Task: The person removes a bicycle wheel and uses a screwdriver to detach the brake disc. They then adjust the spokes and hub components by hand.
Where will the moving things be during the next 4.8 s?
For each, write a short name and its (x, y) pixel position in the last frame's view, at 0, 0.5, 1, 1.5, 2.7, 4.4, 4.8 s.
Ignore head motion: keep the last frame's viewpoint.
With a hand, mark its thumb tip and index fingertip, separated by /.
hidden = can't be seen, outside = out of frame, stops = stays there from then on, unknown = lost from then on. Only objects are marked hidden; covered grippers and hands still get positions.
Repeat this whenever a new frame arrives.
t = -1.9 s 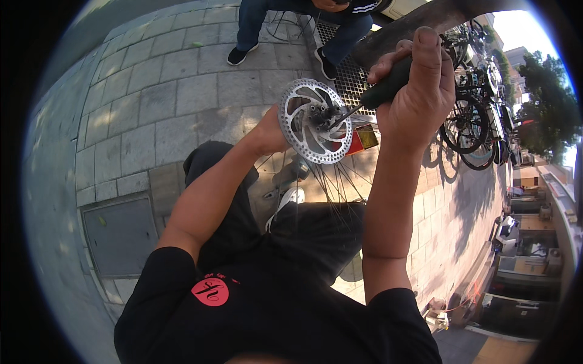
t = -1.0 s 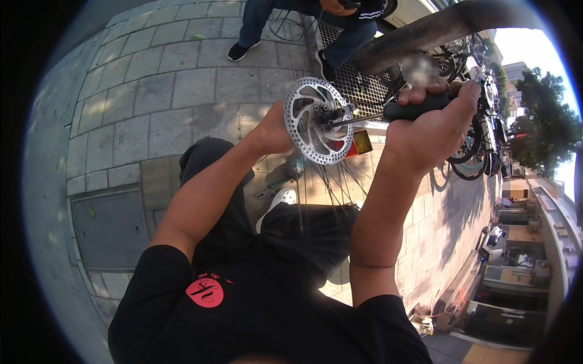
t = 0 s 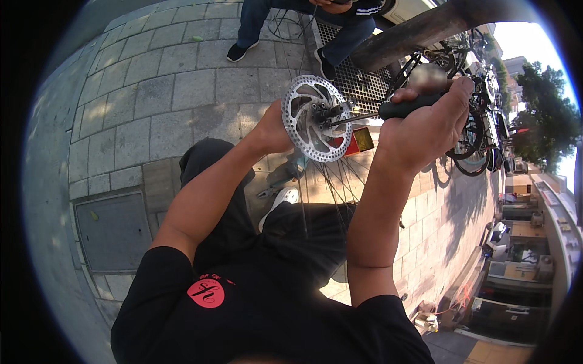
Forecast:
silver perforated brake disc: (317, 118) (313, 121) (314, 118) (317, 118) (315, 118) (297, 120) (301, 120)
bicycle hub with loose spokes: (320, 114) (316, 115) (314, 114) (319, 117) (319, 118) (298, 116) (303, 116)
screwdriver with dark green handle: (395, 109) (392, 109) (387, 87) (390, 92) (380, 79) (382, 82) (378, 85)
left hand: (322, 136)/(323, 102) (316, 139)/(317, 102) (317, 137)/(321, 107) (318, 137)/(323, 101) (319, 135)/(326, 107) (293, 141)/(294, 101) (300, 142)/(299, 98)
right hand: (468, 83)/(444, 84) (465, 76)/(437, 74) (451, 50)/(418, 38) (440, 50)/(418, 55) (419, 45)/(393, 33) (430, 50)/(401, 28) (439, 71)/(405, 35)

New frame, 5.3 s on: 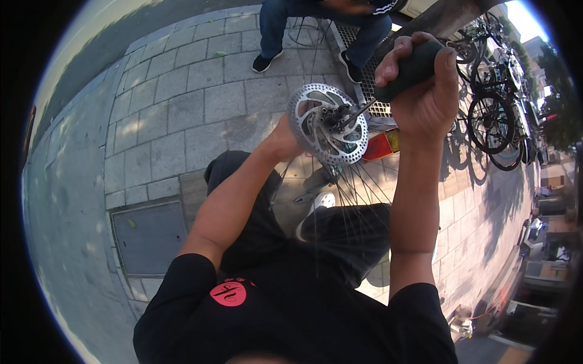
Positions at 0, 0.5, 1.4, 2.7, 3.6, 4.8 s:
silver perforated brake disc: (328, 124) (331, 124) (333, 117) (322, 106) (316, 113) (371, 117)
bicycle hub with loose spokes: (330, 119) (333, 120) (334, 118) (317, 108) (306, 109) (315, 117)
screwdriver with dark green handle: (392, 87) (405, 95) (372, 132) (372, 121) (338, 145) (403, 108)
left hand: (329, 144)/(325, 102) (333, 146)/(331, 102) (336, 136)/(336, 111) (319, 119)/(316, 105) (304, 120)/(295, 100) (313, 132)/(311, 108)
right hand: (456, 56)/(412, 35) (477, 64)/(427, 47) (352, 130)/(357, 130) (353, 122)/(351, 110) (321, 143)/(333, 138) (386, 105)/(390, 108)

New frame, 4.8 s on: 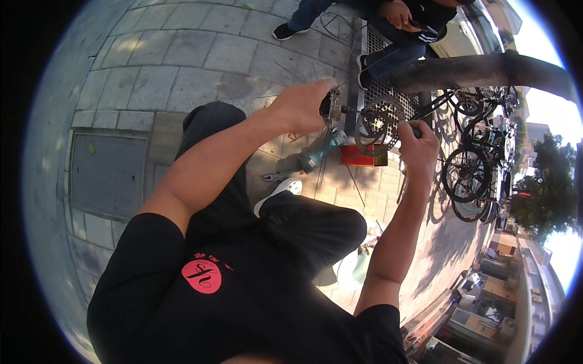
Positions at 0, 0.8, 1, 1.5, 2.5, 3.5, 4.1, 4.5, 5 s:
silver perforated brake disc: (377, 127) (327, 170) stops
screwdriver with dark green handle: (414, 134) (385, 165) (382, 161) (385, 152) (407, 159) (420, 186) (414, 189) (409, 187) (409, 187)
left hand: (323, 119)/(329, 96) (323, 113)/(332, 85) (325, 113)/(331, 86) (324, 118)/(331, 91) (329, 123)/(340, 92) (332, 125)/(343, 97) stops
right hand: (402, 124)/(401, 128) (377, 153)/(377, 161) (372, 150)/(371, 155) (364, 137)/(375, 121) (382, 141)/(387, 128) (448, 151)/(442, 142) (448, 158)/(440, 148) (442, 154)/(433, 144) (440, 153)/(434, 144)

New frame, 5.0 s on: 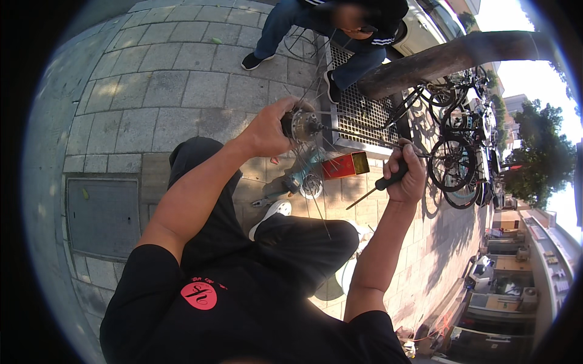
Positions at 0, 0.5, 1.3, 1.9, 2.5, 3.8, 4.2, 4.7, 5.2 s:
bicycle hub with loose spokes: (300, 125) (299, 126) (299, 123) (292, 111) (284, 89) (327, 109) (318, 103) (321, 109) (318, 109)
screwdriver with dark green handle: (384, 183) (390, 182) (370, 202) (387, 202) (308, 190) (251, 208) stops
left hand: (303, 144)/(309, 112) (303, 143)/(307, 113) (306, 139)/(309, 110) (298, 129)/(299, 99) (288, 104)/(284, 78) (304, 116)/(316, 91) (303, 106)/(314, 84) (306, 111)/(317, 95) (304, 109)/(312, 95)
right hand: (408, 146)/(401, 139) (409, 144)/(405, 138) (348, 155)/(354, 141) (384, 136)/(383, 125) (310, 171)/(307, 171) (351, 141)/(359, 131) (345, 137)/(339, 142) (338, 138)/(344, 129) (342, 136)/(348, 128)

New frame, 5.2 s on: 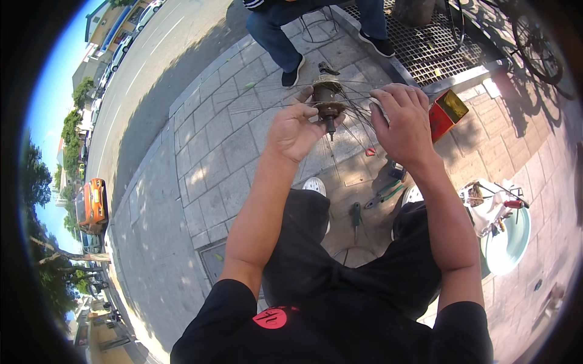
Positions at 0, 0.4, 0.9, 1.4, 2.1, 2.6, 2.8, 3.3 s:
bicycle hub with loose spokes: (326, 98) (327, 97) (328, 101) (359, 124) (370, 145) (366, 139) (364, 142) (364, 150)
left hand: (314, 110)/(315, 87) (315, 114)/(321, 90) (315, 115)/(319, 97) (333, 127)/(349, 114) (358, 133)/(365, 133) (358, 150)/(368, 122) (355, 153)/(365, 123) (352, 148)/(364, 131)
right hand: (377, 106)/(376, 91) (422, 80)/(439, 61) (439, 72)/(424, 66) (433, 49)/(422, 42) (423, 58)/(417, 60) (427, 60)/(416, 52) (427, 62)/(419, 58) (420, 69)/(422, 69)

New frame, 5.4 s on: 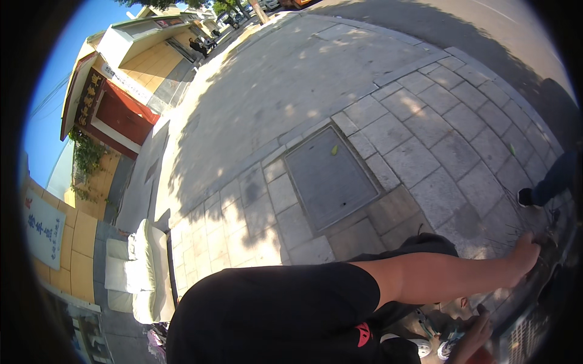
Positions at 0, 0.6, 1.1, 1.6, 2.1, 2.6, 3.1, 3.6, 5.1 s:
bicycle hub with loose spokes: (543, 249) (543, 269) (520, 315) (514, 305) (526, 294) (535, 271) (534, 274) (538, 260) (531, 270)
left hand: (535, 249)/(540, 242) (539, 278)/(543, 266) (504, 319)/(514, 318) (503, 304)/(508, 309) (516, 296)/(524, 293) (526, 278)/(535, 266) (526, 283)/(537, 270) (529, 262)/(536, 252) (524, 269)/(529, 261)
right hand: (488, 311)/(479, 308) (506, 327)/(510, 323) (534, 324)/(537, 317) (528, 314)/(528, 311) (521, 315)/(526, 310) (511, 305)/(515, 300) (513, 306)/(516, 304) (496, 304)/(495, 308) (514, 354)/(515, 346)

